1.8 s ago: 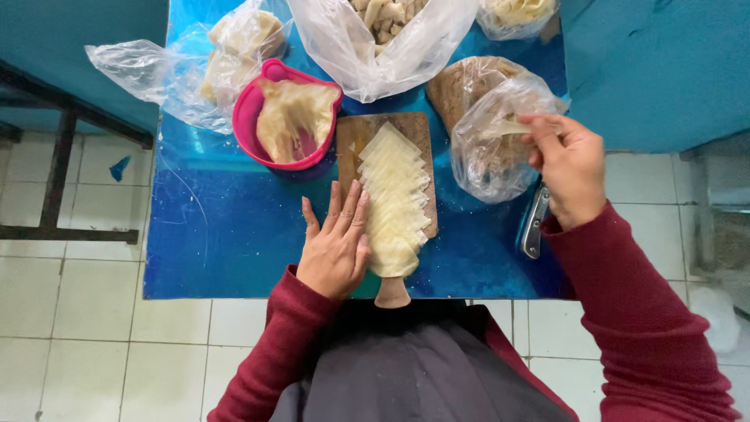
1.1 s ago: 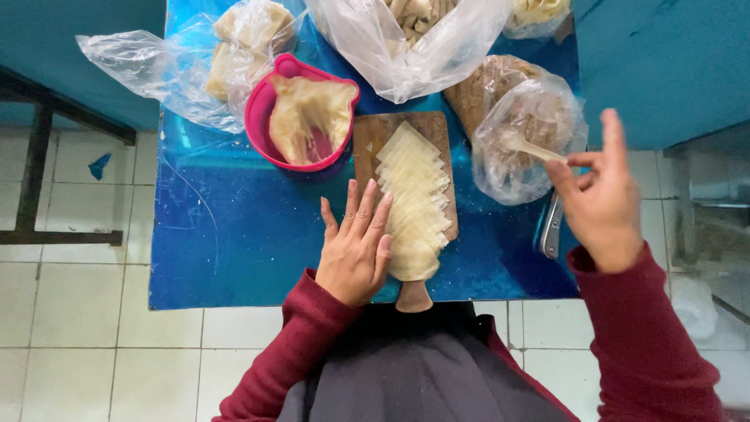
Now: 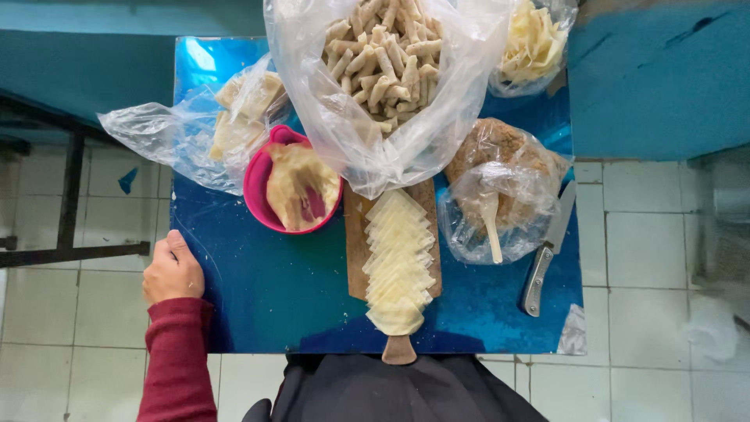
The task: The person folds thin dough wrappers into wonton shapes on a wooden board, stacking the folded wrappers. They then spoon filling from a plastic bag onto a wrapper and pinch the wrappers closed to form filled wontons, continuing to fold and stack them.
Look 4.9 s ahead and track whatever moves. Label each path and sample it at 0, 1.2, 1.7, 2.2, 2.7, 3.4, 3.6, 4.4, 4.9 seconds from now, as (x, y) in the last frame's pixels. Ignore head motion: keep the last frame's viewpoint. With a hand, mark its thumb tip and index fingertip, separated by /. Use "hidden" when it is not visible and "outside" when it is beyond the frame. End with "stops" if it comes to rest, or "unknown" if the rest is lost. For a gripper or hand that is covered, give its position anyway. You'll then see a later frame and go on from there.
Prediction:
small cream plastic spoon: (491, 223) (520, 192) (534, 180) (554, 175) (581, 219) (450, 297) (442, 304) (485, 294) (547, 210)
left hand: (173, 231)/(176, 242) (387, 347)/(403, 336) (384, 304)/(377, 289) (386, 300)/(373, 290) (386, 305)/(376, 294) (376, 301)/(369, 285) (383, 305)/(375, 284) (386, 305)/(376, 284) (388, 312)/(383, 295)
right hand: (478, 330)/(492, 339) (516, 227)/(534, 222) (533, 204)/(545, 196) (558, 178)/(547, 175) (619, 234)/(602, 226) (459, 318)/(454, 306) (447, 329)/(443, 318) (485, 325)/(490, 322) (553, 214)/(544, 215)

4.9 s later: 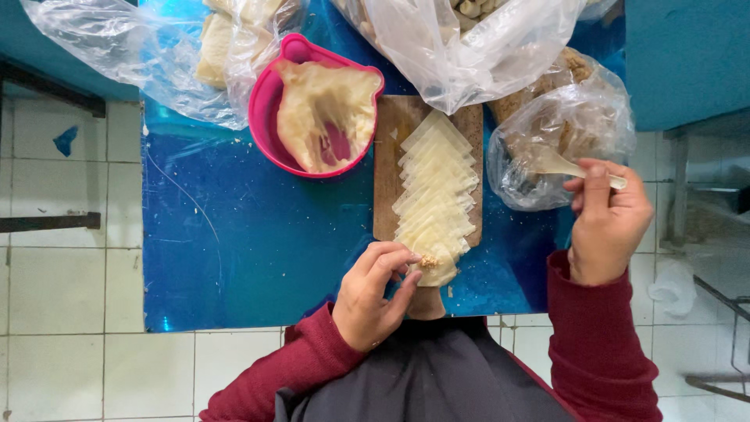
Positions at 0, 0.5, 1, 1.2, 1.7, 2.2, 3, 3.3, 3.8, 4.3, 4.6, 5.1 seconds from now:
small cream plastic spoon: (568, 168) (566, 224) (476, 260) (477, 265) (473, 262) (472, 263) (481, 261) (600, 189) (551, 159) (549, 172) stops
right hand: (598, 165)/(584, 167) (617, 230)/(599, 231) (503, 272)/(494, 263) (501, 275)/(492, 266) (499, 275)/(491, 265) (499, 279)/(494, 268) (514, 270)/(503, 261) (636, 202)/(618, 201) (542, 176)/(547, 164) (478, 267)/(490, 264) (452, 275)/(464, 272) (468, 270)/(464, 255)

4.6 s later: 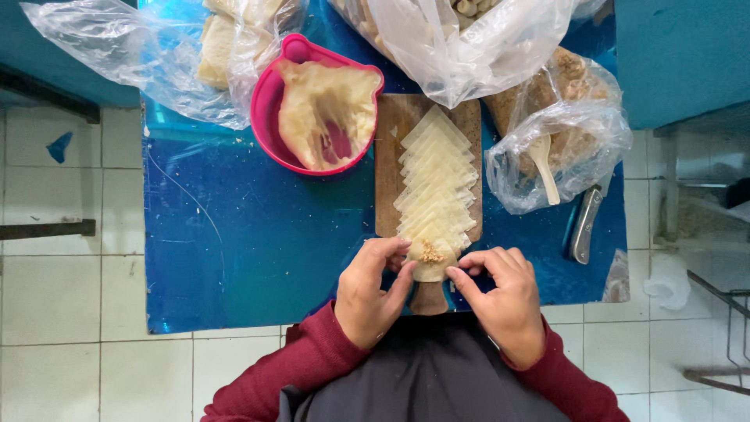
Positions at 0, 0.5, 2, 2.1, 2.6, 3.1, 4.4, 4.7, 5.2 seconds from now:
left hand: (412, 264)/(404, 241) (417, 270)/(428, 250) (418, 264)/(418, 255) (418, 262)/(416, 254) (420, 257)/(415, 247) (418, 275)/(421, 258) (414, 256)/(414, 255) stops
right hand: (451, 271)/(464, 267) (467, 265)/(463, 251) (439, 258)/(443, 256) (436, 256)/(443, 256) (435, 256)/(433, 243) (441, 268)/(436, 249) (441, 260)/(448, 253) (449, 265)/(435, 249) (442, 250)/(443, 249)

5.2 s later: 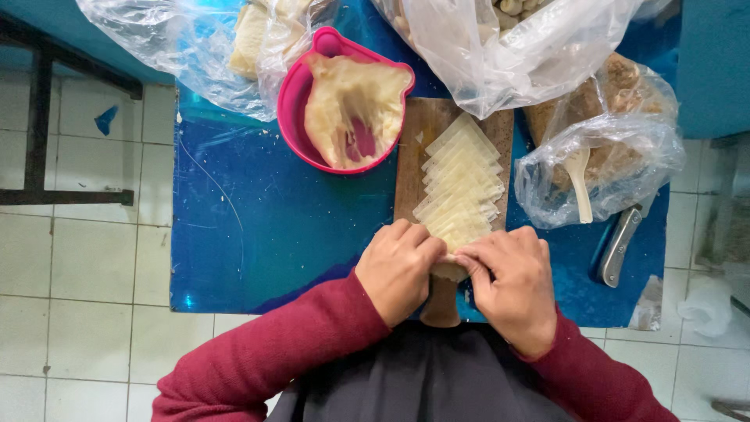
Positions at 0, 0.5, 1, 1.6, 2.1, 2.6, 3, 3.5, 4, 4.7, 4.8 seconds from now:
small cream plastic spoon: (579, 182) (579, 182) (579, 182) (579, 182) (579, 182) (579, 182) (586, 170) (606, 152) (595, 219) (479, 268) (479, 269)
thin dough wrapper: (450, 260) (450, 260) (449, 249) (449, 241) (466, 229) (520, 212) (509, 13) hidden hidden hidden hidden
left hand: (428, 264)/(437, 257) (437, 266)/(440, 256) (429, 261)/(437, 248) (432, 255)/(440, 239) (438, 252)/(443, 216) (463, 225)/(499, 178) (456, 113)/(526, 59) (431, 246)/(420, 233) (429, 253)/(417, 239) (429, 256)/(420, 252) (429, 256)/(420, 250)
right hand: (460, 257)/(462, 256) (461, 266)/(458, 252) (461, 251)/(459, 243) (466, 257)/(452, 235) (487, 238)/(496, 216) (561, 208)/(593, 198) (582, 198)/(596, 182) (628, 155)/(617, 147) (658, 235)/(643, 225) (507, 300)/(502, 289) (504, 303)/(500, 293)

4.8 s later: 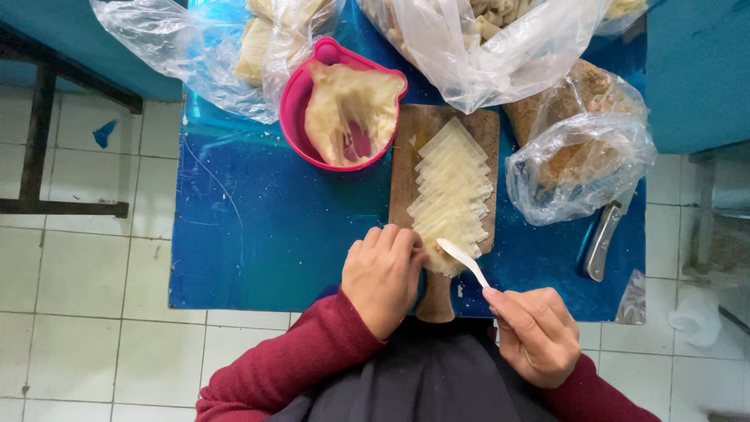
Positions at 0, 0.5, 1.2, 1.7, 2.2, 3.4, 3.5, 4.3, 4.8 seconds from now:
small cream plastic spoon: (471, 264) (591, 208) (562, 184) stops
left hand: (423, 255)/(415, 250) (426, 257)/(419, 255) (436, 258)/(438, 237) (434, 260)/(447, 239) (428, 273)/(442, 256) (430, 265)/(435, 252) (430, 268)/(435, 255) (427, 252)/(433, 243) (426, 257)/(432, 250)
right hand: (496, 300)/(492, 288) (604, 253)/(604, 241) (465, 267)/(475, 267) (476, 270)/(485, 263) (462, 272)/(465, 258) (452, 264)/(457, 256) (452, 264)/(456, 253) (454, 254)/(462, 244) (452, 256)/(450, 245)

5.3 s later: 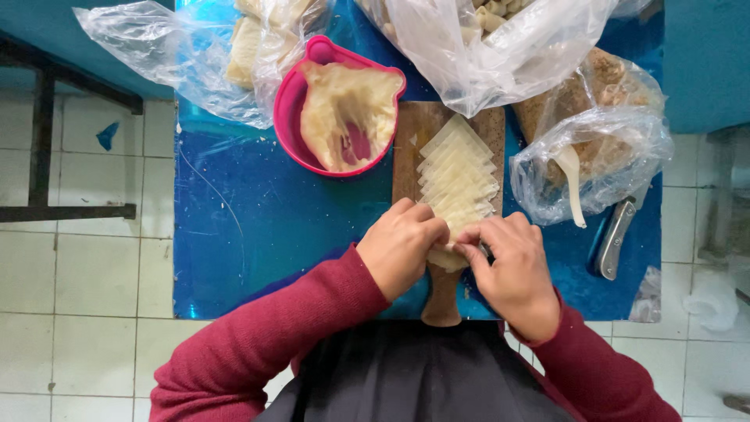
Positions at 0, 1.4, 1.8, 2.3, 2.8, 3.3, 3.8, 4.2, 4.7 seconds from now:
small cream plastic spoon: (572, 183) (572, 183) (572, 183) (572, 183) (572, 183) (572, 183) (584, 159) (593, 153) (617, 180)
thin dough wrapper: (450, 247) (451, 242) (455, 238) (454, 234) (461, 212) (500, 254) hidden hidden hidden
left hand: (428, 246)/(438, 241) (432, 250)/(438, 240) (431, 250)/(441, 237) (435, 244)/(443, 230) (437, 239)/(444, 207) (476, 258)/(497, 230) unknown
right hand: (462, 246)/(462, 240) (464, 248)/(457, 237) (469, 243)/(458, 233) (466, 240)/(460, 227) (479, 230)/(473, 207) (539, 233)/(555, 218) (576, 192)/(584, 169) (619, 151)/(611, 146) (673, 194)/(661, 188)

